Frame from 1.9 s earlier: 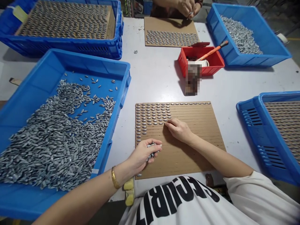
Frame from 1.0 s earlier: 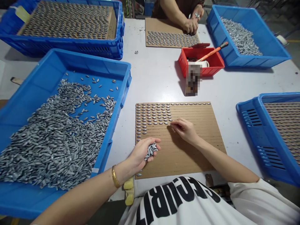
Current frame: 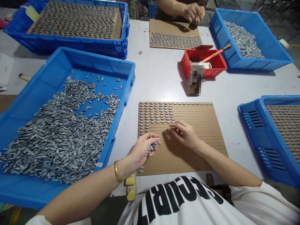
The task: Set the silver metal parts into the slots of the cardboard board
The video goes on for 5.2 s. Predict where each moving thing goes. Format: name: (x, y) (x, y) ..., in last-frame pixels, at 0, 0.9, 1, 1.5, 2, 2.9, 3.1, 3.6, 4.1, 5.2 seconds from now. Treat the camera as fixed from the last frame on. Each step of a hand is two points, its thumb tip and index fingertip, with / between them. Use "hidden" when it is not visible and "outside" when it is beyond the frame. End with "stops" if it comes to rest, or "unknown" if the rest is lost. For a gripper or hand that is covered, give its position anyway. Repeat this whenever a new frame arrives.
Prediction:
handful of silver metal parts: (152, 148) (153, 150) (152, 150) (154, 151) (153, 150) (153, 149) (149, 146) (148, 142) (147, 144) (152, 149)
left hand: (159, 140)/(157, 138) (160, 144)/(158, 143) (160, 142)/(158, 144) (157, 141)/(161, 141) (155, 141)/(160, 140) (159, 144)/(158, 141) (158, 143)/(156, 140) (159, 142)/(156, 141) (150, 133)/(154, 136) (158, 142)/(160, 140)
right hand: (172, 130)/(169, 128) (162, 142)/(163, 141) (162, 141)/(162, 142) (156, 128)/(152, 129) (155, 127)/(154, 128) (154, 125)/(154, 127) (155, 127)/(154, 127) (160, 142)/(159, 140) (162, 129)/(158, 129) (161, 129)/(159, 129)

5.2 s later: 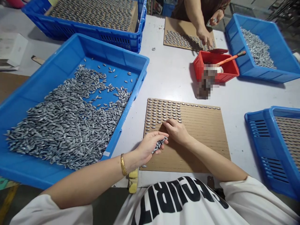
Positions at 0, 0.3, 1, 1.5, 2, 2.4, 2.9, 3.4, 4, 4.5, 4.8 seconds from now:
single silver metal part: hidden hidden (169, 140) (169, 138) (170, 140) (176, 128) (172, 123) hidden hidden hidden hidden
left hand: (166, 138)/(168, 136) (166, 137)/(166, 136) (170, 141)/(167, 139) (172, 139)/(168, 144) (171, 139)/(167, 143) (164, 130)/(166, 134) (173, 141)/(170, 143) (169, 141)/(171, 140) (170, 139)/(170, 138) (168, 137)/(167, 140) (169, 136)/(165, 140)
right hand: (167, 127)/(165, 127) (167, 127)/(164, 126) (171, 142)/(163, 138) (172, 139)/(170, 139) (171, 141)/(171, 142) (180, 131)/(176, 131) (176, 125)/(171, 125) (173, 126)/(168, 125) (173, 126)/(168, 124) (171, 138)/(167, 136) (173, 138)/(170, 138)

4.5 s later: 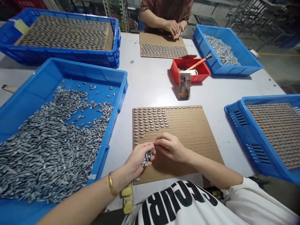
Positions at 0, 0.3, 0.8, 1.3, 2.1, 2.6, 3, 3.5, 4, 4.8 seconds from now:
single silver metal part: hidden hidden hidden hidden (159, 153) (161, 156) (160, 156) (160, 155) (158, 152) (167, 147)
left hand: (155, 146)/(155, 149) (156, 145)/(153, 149) (156, 146)/(155, 151) (158, 152)/(157, 149) (160, 152)/(159, 152) (161, 156)/(161, 155) (162, 155)/(161, 155) (161, 155)/(160, 154) (158, 152)/(157, 149) (157, 142)/(155, 145)
right hand: (159, 147)/(154, 145) (160, 146)/(157, 147) (158, 150)/(153, 146) (164, 141)/(161, 142) (168, 133)/(165, 134) (168, 134)/(163, 134) (166, 131)/(161, 132) (166, 132)/(162, 132) (164, 136)/(161, 134) (170, 150)/(169, 146)

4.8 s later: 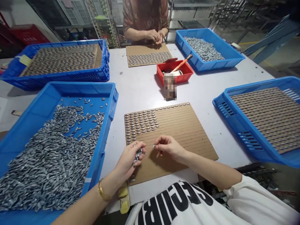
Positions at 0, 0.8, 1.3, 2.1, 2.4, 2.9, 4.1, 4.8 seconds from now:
handful of silver metal parts: (138, 156) (141, 160) (146, 162) (146, 166) (145, 166) (145, 166) (141, 163) (144, 165)
single silver metal part: (154, 146) (166, 139) hidden hidden hidden hidden hidden hidden
left hand: (143, 143)/(143, 146) (143, 149)/(145, 154) (148, 153)/(149, 150) (150, 155)/(151, 153) (148, 156)/(150, 152) (149, 155)/(149, 153) (142, 153)/(144, 153) (147, 153)/(146, 157)
right hand: (156, 148)/(157, 145) (169, 140)/(168, 140) (167, 134)/(165, 135) (160, 130)/(158, 132) (161, 131)/(157, 131) (161, 131)/(157, 131) (151, 153)/(151, 153) (150, 155)/(150, 156)

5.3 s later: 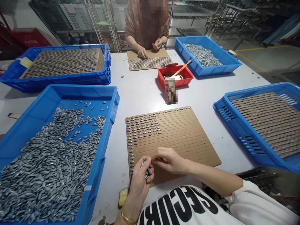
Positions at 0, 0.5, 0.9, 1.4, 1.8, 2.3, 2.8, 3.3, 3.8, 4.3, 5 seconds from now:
left hand: (150, 159)/(149, 163) (146, 159)/(148, 158) (149, 160)/(149, 158) (148, 160)/(149, 158) (145, 160)/(148, 159) (144, 160)/(146, 159) (146, 158)/(148, 157) (144, 159)/(146, 154) (147, 159)/(147, 158) (142, 160)/(147, 159) (148, 161)/(149, 159)
right hand: (155, 162)/(153, 163) (156, 156)/(154, 158) (157, 155)/(155, 156) (157, 153)/(154, 155) (156, 152)/(154, 154) stops

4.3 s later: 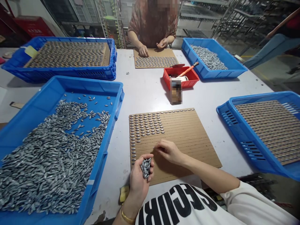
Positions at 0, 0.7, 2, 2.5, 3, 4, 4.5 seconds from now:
handful of silver metal parts: (146, 167) (148, 170) (150, 174) (149, 173) (147, 172) (146, 170) (147, 169)
left hand: (145, 158)/(150, 157) (152, 159)/(152, 157) (153, 163)/(154, 162) (152, 163)/(153, 162) (152, 162)/(152, 160) (150, 158)/(147, 157) (153, 158)/(151, 158)
right hand: (158, 150)/(156, 151) (157, 150)/(156, 151) (147, 142)/(144, 144) (146, 140)/(145, 142) (146, 142)/(144, 142) (152, 159)/(152, 160) (153, 157)/(152, 157)

